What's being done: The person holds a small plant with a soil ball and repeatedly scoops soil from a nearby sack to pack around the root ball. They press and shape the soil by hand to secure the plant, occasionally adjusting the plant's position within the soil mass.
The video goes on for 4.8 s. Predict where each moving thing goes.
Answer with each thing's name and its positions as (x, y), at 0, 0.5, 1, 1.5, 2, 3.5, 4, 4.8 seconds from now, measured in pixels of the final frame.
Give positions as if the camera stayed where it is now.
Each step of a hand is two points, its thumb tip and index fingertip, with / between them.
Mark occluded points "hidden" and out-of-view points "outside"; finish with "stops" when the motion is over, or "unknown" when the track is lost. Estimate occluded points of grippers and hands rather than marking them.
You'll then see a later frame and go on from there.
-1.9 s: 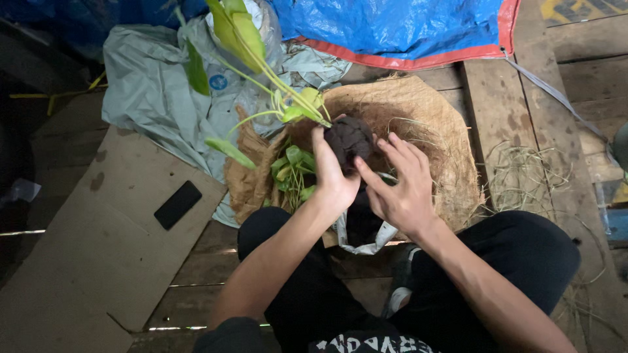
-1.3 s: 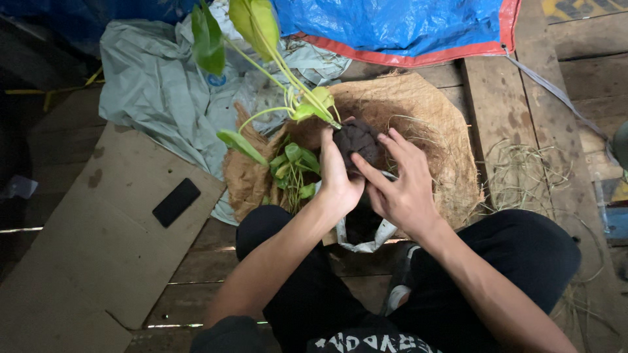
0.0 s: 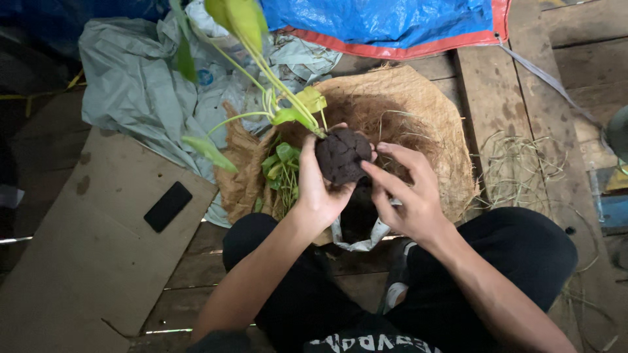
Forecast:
leafy plant with soil ball: (342, 155) (340, 151) (336, 149) (333, 148) (335, 149) (351, 153) (350, 153) (350, 144)
left hand: (313, 134)/(343, 127) (309, 131)/(339, 123) (305, 131)/(336, 121) (302, 130)/(330, 121) (305, 130)/(332, 120) (322, 134)/(348, 127) stops
right hand: (379, 181)/(363, 164) (368, 182)/(365, 167) (374, 182)/(362, 165) (368, 183)/(356, 159) (379, 173)/(365, 156) (363, 185)/(382, 132) (347, 185)/(367, 118) (346, 169)/(356, 114)

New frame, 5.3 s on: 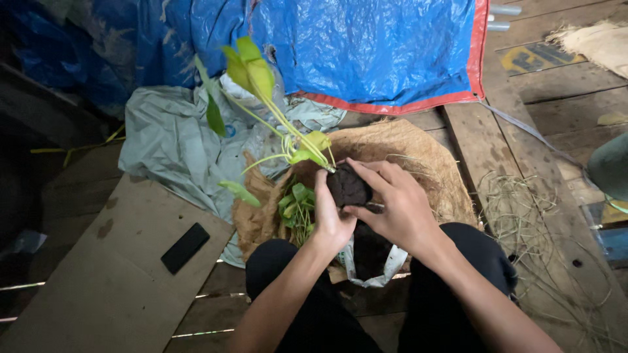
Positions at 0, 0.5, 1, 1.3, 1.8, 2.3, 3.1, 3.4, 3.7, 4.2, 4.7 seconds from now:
leafy plant with soil ball: (348, 185) (354, 196) (340, 198) (349, 204) (380, 209) (381, 207) (367, 209) (365, 202) (343, 210) (344, 206) (340, 215)
left hand: (324, 169)/(345, 164) (331, 174)/(353, 172) (311, 179)/(333, 175) (324, 181)/(349, 180) (358, 187)/(371, 179) (364, 188)/(364, 172) (352, 187)/(355, 170) (330, 189)/(346, 174) (300, 199)/(324, 186) (312, 199)/(326, 185) (305, 206)/(323, 193)
right hand: (352, 213)/(349, 160) (365, 227)/(363, 174) (358, 228)/(347, 181) (364, 237)/(363, 181) (409, 181)/(382, 163) (396, 186)/(380, 189) (375, 198)/(365, 185) (350, 213)/(356, 187) (327, 223)/(335, 197) (328, 216)/(338, 189) (322, 222)/(327, 197)

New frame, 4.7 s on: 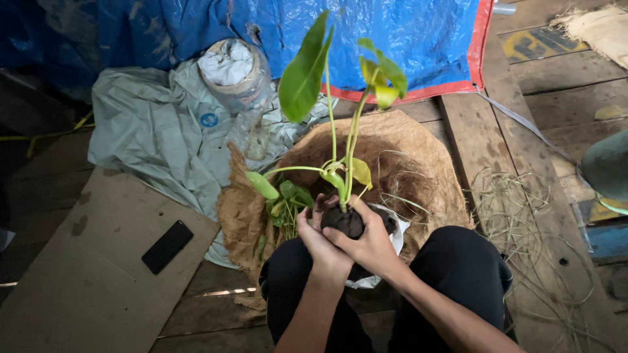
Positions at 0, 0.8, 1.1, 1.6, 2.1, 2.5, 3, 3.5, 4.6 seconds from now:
leafy plant with soil ball: (342, 222) (357, 215) (358, 218) (367, 218) (368, 215) (374, 211) (377, 209) (360, 197) (337, 185)
left hand: (304, 209)/(323, 196) (321, 198)/(341, 181) (323, 196)/(346, 181) (329, 197)/(358, 174) (333, 205)/(345, 171) (334, 204)/(348, 170) (355, 175)/(382, 184) (346, 167)/(374, 183) (322, 159)/(351, 167)
right hand: (325, 233)/(330, 204) (338, 225)/(345, 203) (340, 229)/(345, 206) (351, 231)/(355, 197) (348, 226)/(355, 197) (357, 221)/(361, 196) (364, 228)/(365, 198) (393, 198)/(400, 155) (357, 226)/(366, 207)

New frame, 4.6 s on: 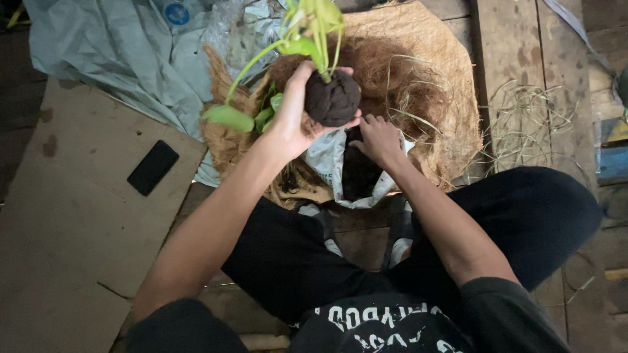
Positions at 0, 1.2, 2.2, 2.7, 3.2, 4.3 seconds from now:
leafy plant with soil ball: (332, 97) (334, 92) (331, 88) (330, 87) (328, 85) (357, 93)
small clump of dark soil: hidden hidden hidden hidden (396, 123) (428, 72)
left hand: (312, 60)/(350, 73) (310, 53)/(352, 67) (308, 53)/(346, 63) (310, 53)/(347, 62) (307, 51)/(344, 60) (336, 54)/(374, 69)
right hand: (352, 147)/(364, 126) (358, 147)/(359, 127) (387, 142)/(390, 122) (381, 142)/(388, 129) (387, 131)/(391, 125) (396, 96)/(393, 67)

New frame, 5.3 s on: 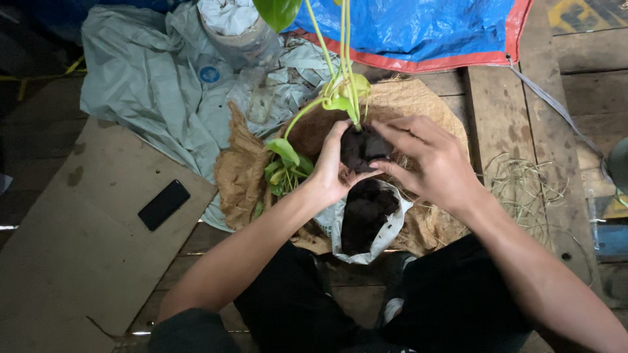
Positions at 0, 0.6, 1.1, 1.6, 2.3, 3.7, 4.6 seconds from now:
right hand: (376, 167)/(375, 127) (364, 169)/(367, 140) (382, 159)/(387, 121) (381, 157)/(378, 130) (377, 179)/(375, 148) (378, 171)/(382, 144) (374, 177)/(370, 149)

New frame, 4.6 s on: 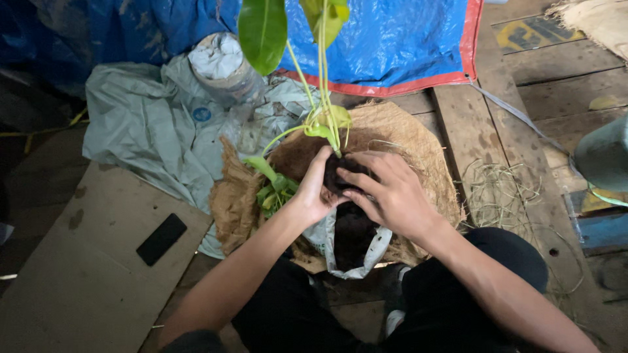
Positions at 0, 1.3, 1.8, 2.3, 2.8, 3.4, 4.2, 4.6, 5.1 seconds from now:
leafy plant with soil ball: (344, 174) (345, 169) (341, 173) (349, 173) (348, 177) (348, 175) (352, 170) stops
left hand: (326, 146)/(346, 160) (321, 144)/(347, 148) (320, 144)/(349, 155) (330, 143)/(358, 154) (334, 148)/(361, 159) (329, 148)/(356, 158) (333, 149)/(364, 154) (355, 161)/(367, 154) (355, 168)/(365, 156)
right hand: (349, 196)/(341, 171) (354, 188)/(361, 155) (359, 188)/(359, 169) (360, 188)/(362, 161) (359, 191)/(356, 170) (357, 189)/(356, 163) (369, 178)/(369, 146) (374, 164)/(373, 142) (372, 170)/(369, 143)

